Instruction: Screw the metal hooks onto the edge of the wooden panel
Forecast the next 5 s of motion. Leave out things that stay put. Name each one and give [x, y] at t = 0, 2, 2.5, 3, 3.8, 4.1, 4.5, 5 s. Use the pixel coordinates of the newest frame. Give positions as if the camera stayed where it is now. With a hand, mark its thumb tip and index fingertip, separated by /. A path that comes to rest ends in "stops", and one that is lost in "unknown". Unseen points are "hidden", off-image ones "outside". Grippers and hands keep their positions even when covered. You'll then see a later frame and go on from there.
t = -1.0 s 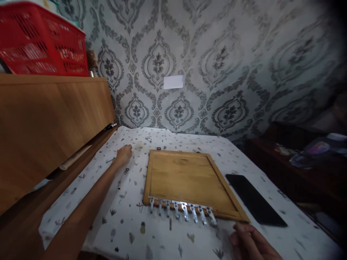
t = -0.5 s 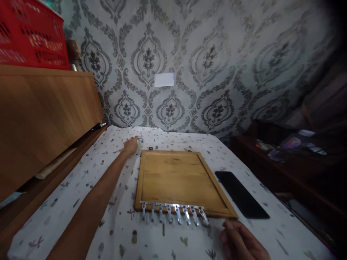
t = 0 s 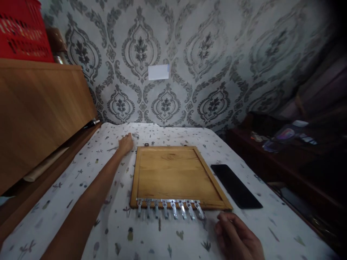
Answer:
silver metal hook: [136, 136] [136, 136] [131, 134] [144, 149] outside outside outside [228, 227]
left hand: [134, 141]/[131, 137] [134, 140]/[133, 135] [133, 140]/[131, 136] [144, 150]/[143, 152] outside outside outside [211, 201]/[203, 204]

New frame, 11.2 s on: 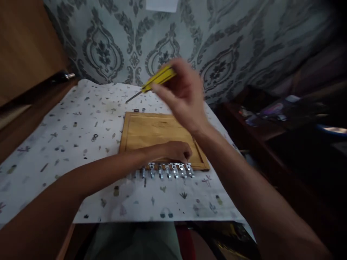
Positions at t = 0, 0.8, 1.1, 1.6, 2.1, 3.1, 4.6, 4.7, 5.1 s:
yellow and black screwdriver: [155, 81] [231, 157] [230, 158] [228, 158] [230, 160] [227, 160] [216, 160] stops
left hand: [191, 164]/[189, 161] [182, 164]/[181, 163] [182, 164]/[181, 164] [183, 163]/[182, 164] [182, 163]/[181, 163] [181, 163]/[180, 163] [148, 144]/[150, 147] [133, 136]/[135, 137] [93, 132]/[98, 132]
right hand: [143, 85]/[155, 76] [257, 139]/[238, 165] [253, 139]/[237, 166] [242, 140]/[233, 167] [245, 145]/[237, 170] [239, 144]/[235, 170] [228, 137]/[220, 161] [226, 137]/[221, 160] [219, 138]/[219, 159]

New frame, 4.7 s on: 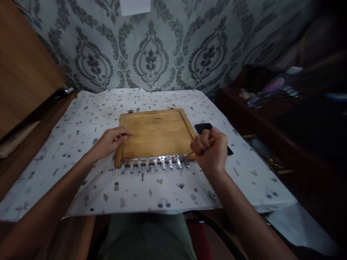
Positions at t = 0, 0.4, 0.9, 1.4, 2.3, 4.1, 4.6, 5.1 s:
yellow and black screwdriver: [200, 149] [200, 147] [197, 145] [196, 143] [196, 147] [214, 145] stops
left hand: [126, 136]/[130, 137] [93, 138]/[98, 138] [108, 123]/[111, 121] [118, 113]/[115, 109] [113, 111]/[110, 109] [178, 155]/[174, 156] [182, 156]/[175, 153] unknown
right hand: [207, 123]/[208, 147] [203, 126]/[208, 146] [208, 120]/[205, 145] [204, 123]/[200, 147] [203, 127]/[203, 149] [220, 125]/[212, 151] stops

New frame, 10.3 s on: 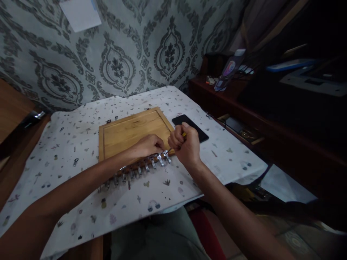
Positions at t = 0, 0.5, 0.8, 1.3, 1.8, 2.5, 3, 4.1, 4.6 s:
yellow and black screwdriver: [182, 137] [180, 138] [184, 137] [177, 138] [175, 139] [170, 135] [170, 137] [172, 137] [168, 135]
right hand: [179, 119]/[184, 141] [176, 120]/[183, 143] [185, 113]/[189, 140] [176, 115]/[183, 139] [174, 117]/[181, 140] [177, 114]/[167, 129] [166, 128]/[171, 129] [160, 143]/[173, 135] [156, 144]/[172, 138]

